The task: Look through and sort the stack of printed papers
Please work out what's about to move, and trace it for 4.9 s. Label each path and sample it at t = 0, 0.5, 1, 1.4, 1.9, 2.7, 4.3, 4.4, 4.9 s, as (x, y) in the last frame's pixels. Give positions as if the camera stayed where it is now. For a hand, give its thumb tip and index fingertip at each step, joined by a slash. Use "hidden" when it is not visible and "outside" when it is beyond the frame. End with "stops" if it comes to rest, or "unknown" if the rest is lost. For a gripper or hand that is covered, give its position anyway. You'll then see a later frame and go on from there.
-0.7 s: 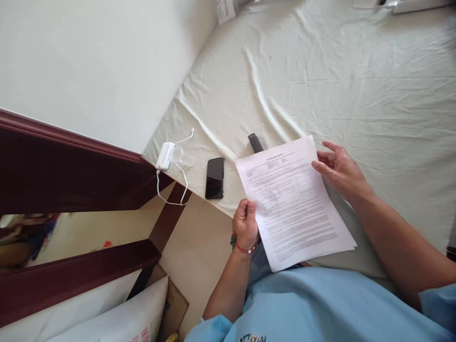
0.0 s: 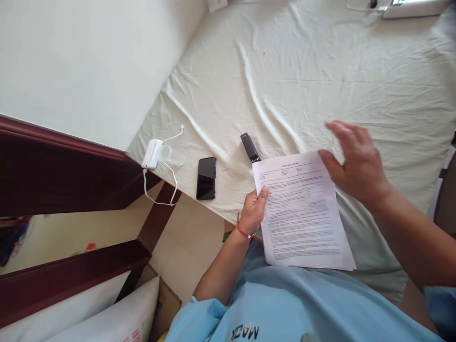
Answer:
stack of printed white papers: (301, 210) (303, 213) (305, 213) (306, 213) (305, 215) (301, 198) (288, 211) (288, 200) (282, 195)
left hand: (269, 187)/(277, 189) (271, 188)/(277, 189) (277, 185)/(280, 187) (282, 185)/(280, 192) (270, 183)/(275, 188) (270, 191)/(270, 197) (251, 222)/(263, 218) (248, 212)/(259, 209) (247, 202)/(251, 210)
right hand: (320, 158)/(325, 133) (275, 169)/(275, 172) (273, 166)/(277, 173) (266, 168)/(265, 172) (266, 162)/(270, 170) (261, 152)/(265, 159) unknown

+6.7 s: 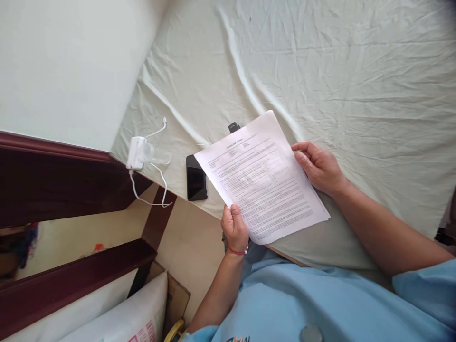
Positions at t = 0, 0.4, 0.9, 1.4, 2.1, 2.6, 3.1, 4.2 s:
stack of printed white papers: (263, 179) (254, 176) (254, 173) (250, 166) (262, 165) (269, 171) (273, 172) (274, 177)
left hand: (234, 205)/(241, 205) (228, 206)/(236, 208) (232, 201)/(233, 189) (233, 194)/(240, 185) (242, 190)/(245, 180) (240, 190)/(249, 182) (239, 189)/(243, 178) (233, 189)/(241, 177)
right hand: (294, 154)/(290, 153) (287, 163)/(282, 158) (287, 163)/(296, 172) (293, 158)/(292, 166) (296, 158)/(285, 161) (298, 152)/(289, 149) (299, 151)/(290, 149) (299, 153)/(290, 156)

